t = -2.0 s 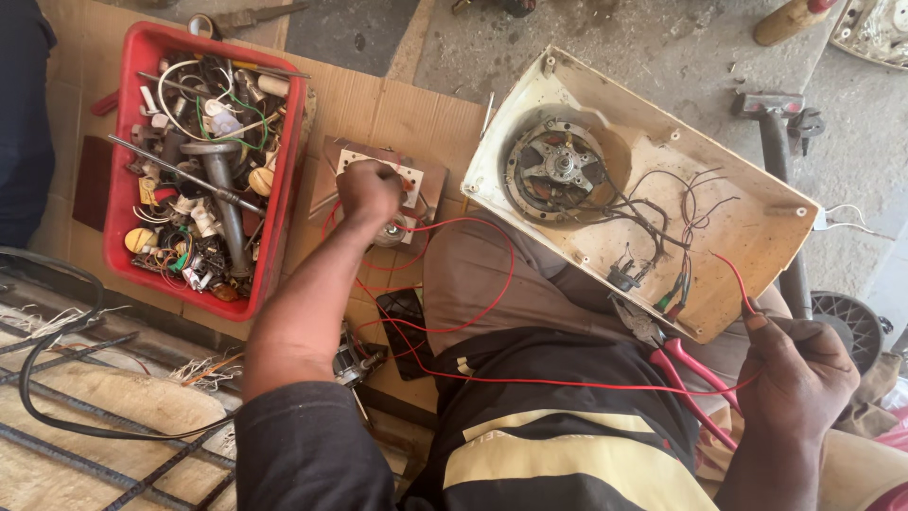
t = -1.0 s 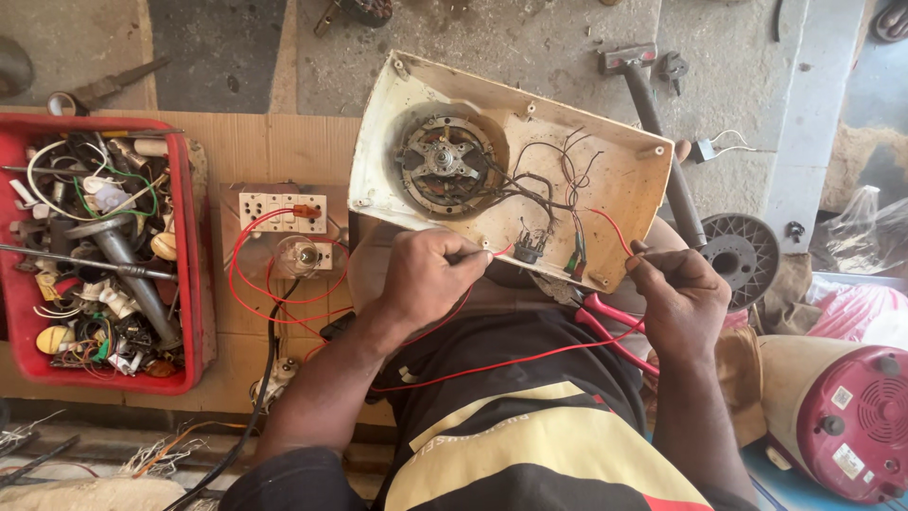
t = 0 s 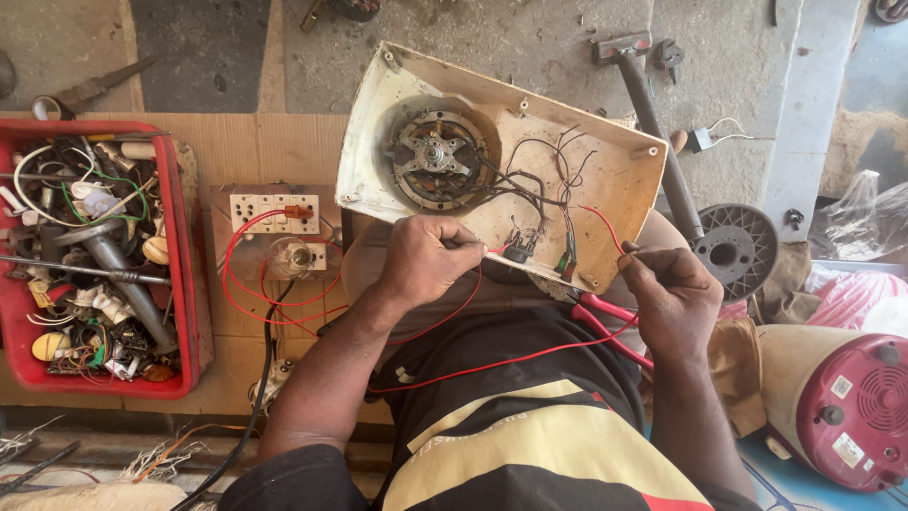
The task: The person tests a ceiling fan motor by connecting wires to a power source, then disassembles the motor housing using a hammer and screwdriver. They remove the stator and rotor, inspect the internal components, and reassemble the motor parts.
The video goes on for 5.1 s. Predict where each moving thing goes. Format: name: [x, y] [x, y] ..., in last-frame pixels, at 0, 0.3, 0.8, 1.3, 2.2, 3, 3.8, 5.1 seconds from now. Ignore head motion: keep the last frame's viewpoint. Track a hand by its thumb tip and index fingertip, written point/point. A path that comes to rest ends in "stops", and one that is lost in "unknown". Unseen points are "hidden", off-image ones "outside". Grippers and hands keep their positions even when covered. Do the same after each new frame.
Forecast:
red test lead with orange plug: [497, 362] [496, 365] [497, 358] [501, 349] [524, 330] [520, 327] [498, 338] [515, 346]
left hand: [479, 247]/[476, 246] [477, 253]/[475, 251] [482, 241]/[481, 239] [492, 231]/[491, 232] [534, 208]/[527, 210] [469, 219]/[457, 215] [508, 282]/[513, 281] [514, 264]/[522, 268]
right hand: [632, 261]/[636, 262] [630, 264]/[633, 265] [635, 256]/[638, 259] [643, 247]/[647, 248] [668, 224]/[672, 226] [597, 237]/[602, 240] [611, 236]/[614, 241] [614, 239]/[619, 244]

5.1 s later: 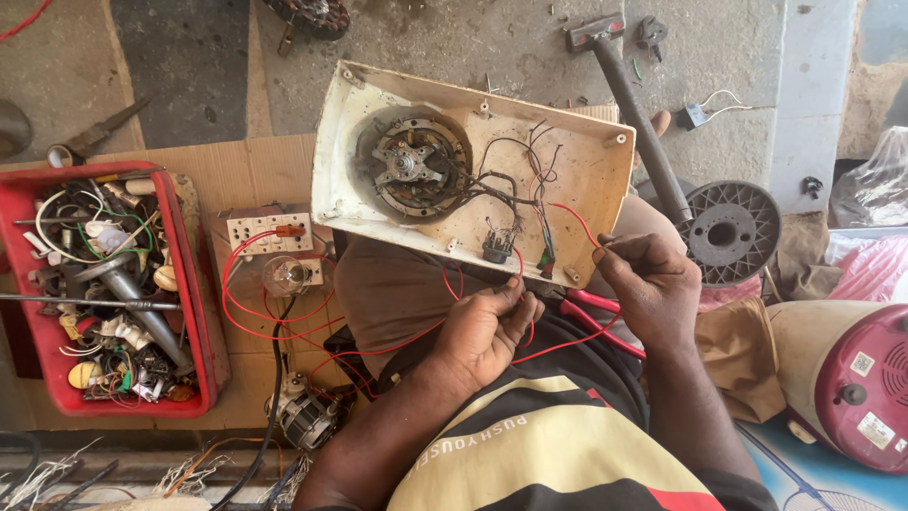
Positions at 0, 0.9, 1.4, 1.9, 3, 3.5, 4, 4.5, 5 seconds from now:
cream mixer housing with motor: [471, 173] [471, 173] [471, 173] [471, 173] [471, 173] [483, 157] [488, 160] [493, 158] [500, 156]
red test lead with orange plug: [522, 359] [527, 358] [527, 360] [475, 366] [410, 318] [452, 299] stops
left hand: [513, 283]/[520, 287] [522, 280]/[528, 283] [527, 285]/[533, 289] [190, 257]/[191, 253] [146, 335]/[100, 343] [339, 155]/[318, 149] [321, 180]/[323, 182] [353, 183]/[334, 180] [371, 173]/[339, 162]
right hand: [605, 254]/[610, 258] [611, 255]/[616, 260] [614, 256]/[620, 261] [680, 280]/[678, 289] [845, 264]/[840, 266] [716, 52]/[715, 57] outside outside outside

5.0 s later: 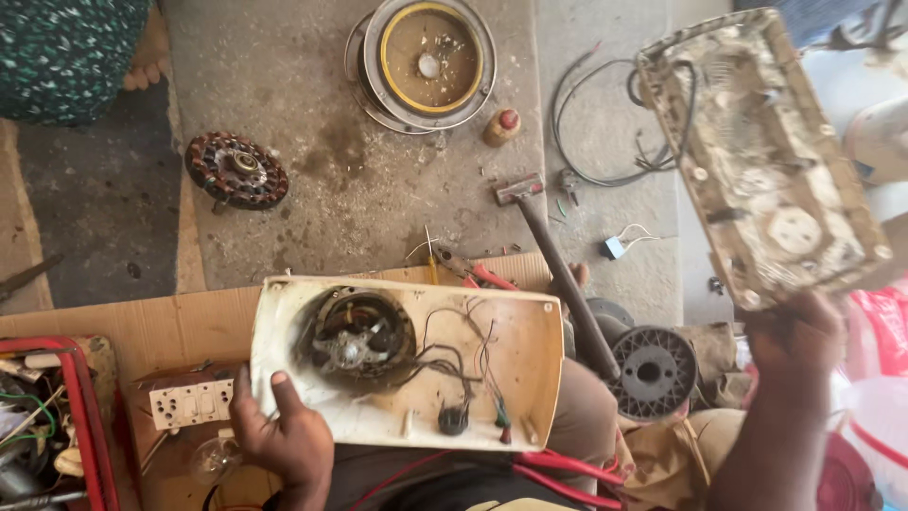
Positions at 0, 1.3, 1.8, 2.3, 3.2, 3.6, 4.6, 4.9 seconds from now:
cream mixer housing with motor: [407, 362] [402, 394] [404, 382] stops
red test lead with orange plug: [397, 476] [397, 476] [397, 476] [397, 476] outside outside outside outside
dirty rectangular base cover with black cord: [762, 156] [666, 305] [665, 321] [663, 326] hidden hidden [653, 403] [653, 403]
left hand: [279, 375]/[244, 367] [330, 446]/[319, 417] [319, 464]/[310, 439] [238, 501]/[227, 480] outside outside outside outside
right hand: [788, 298]/[795, 256] [694, 451]/[694, 419] [669, 437]/[669, 406] [662, 431]/[650, 406] unknown

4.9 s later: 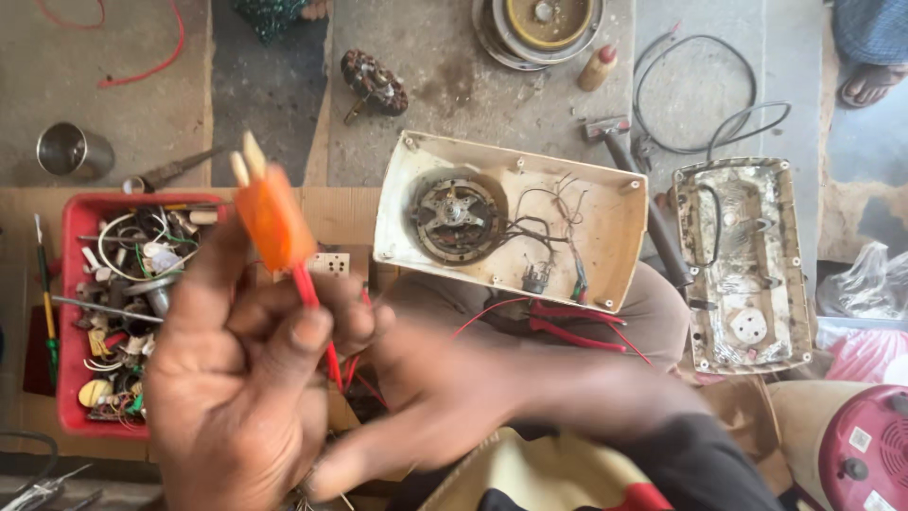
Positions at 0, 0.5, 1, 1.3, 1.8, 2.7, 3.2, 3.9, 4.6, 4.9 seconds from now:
red test lead with orange plug: [333, 362] [391, 390] [433, 382] [453, 379] [545, 349] stops
right hand: [323, 454]/[304, 351] [742, 375]/[707, 356] [777, 427]/[761, 414] [806, 438]/[799, 426] [592, 288]/[607, 254] [669, 237]/[671, 224] [791, 209]/[852, 179] [587, 265]/[590, 254] [579, 258]/[574, 244] [637, 227]/[627, 219]

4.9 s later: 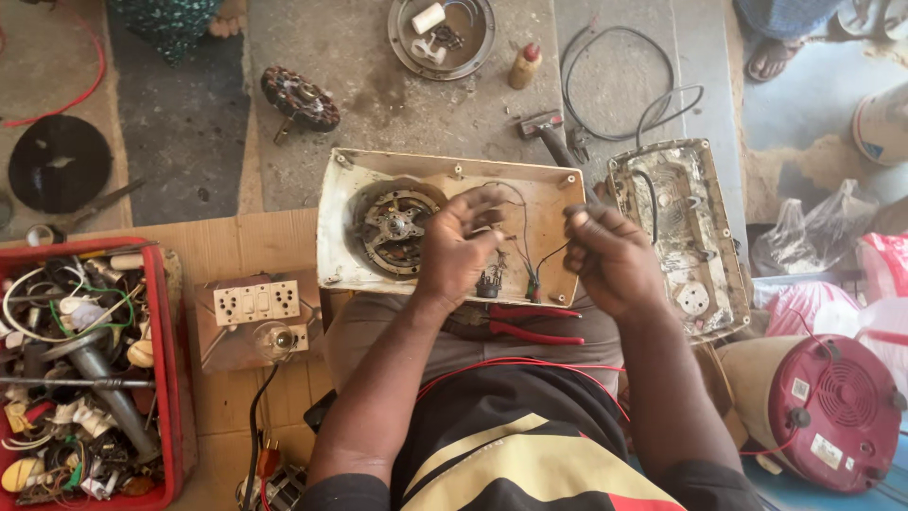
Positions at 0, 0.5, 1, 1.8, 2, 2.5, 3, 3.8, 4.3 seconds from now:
left hand: [502, 236]/[501, 196] [508, 201]/[512, 188] [542, 205]/[543, 199] [522, 196]/[528, 191] [489, 245]/[494, 237] [456, 311]/[460, 296] [450, 304]/[454, 289] [480, 234]/[460, 203] [414, 222]/[405, 197]
right hand: [581, 219]/[570, 212] [620, 196]/[609, 185] [611, 197]/[601, 185] [626, 187]/[626, 183] [627, 180]/[627, 179] [533, 268]/[527, 259] [540, 252]/[555, 240] [585, 205]/[581, 205] [663, 174]/[664, 153]

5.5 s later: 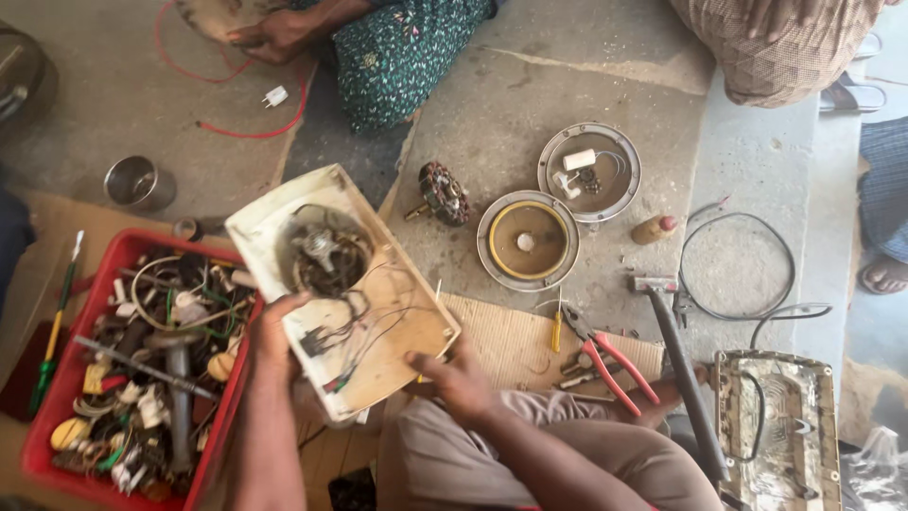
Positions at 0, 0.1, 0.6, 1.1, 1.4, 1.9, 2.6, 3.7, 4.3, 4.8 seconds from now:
cream mixer housing with motor: [345, 291] [324, 285] [291, 304] [280, 274] stops
round fan cover with yellow ring: [526, 241] [526, 241] [523, 238] [641, 323] [619, 409] [598, 380] [618, 363] [646, 361] [658, 370] [601, 380]
copper-wound fan stator with shaft: [443, 193] [443, 193] [443, 193] [442, 194] [434, 201] [486, 302] [501, 346] [628, 346] [649, 366] [592, 380]
left hand: [305, 293]/[311, 279] [288, 287]/[294, 274] [255, 286]/[230, 289] [454, 207]/[432, 209] [444, 206]/[413, 201] [489, 318]/[474, 303] [489, 299]/[525, 337] [659, 389]/[618, 325] [673, 424]/[621, 318] [561, 374]/[549, 349]
right hand: [409, 355]/[440, 303] [396, 355]/[421, 304] [530, 250]/[524, 255] [709, 351]/[716, 315] [678, 429]/[682, 400] [627, 379]/[625, 353] [617, 342]/[609, 318] [653, 331]/[612, 295] [699, 357]/[649, 311] [639, 350]/[604, 316]

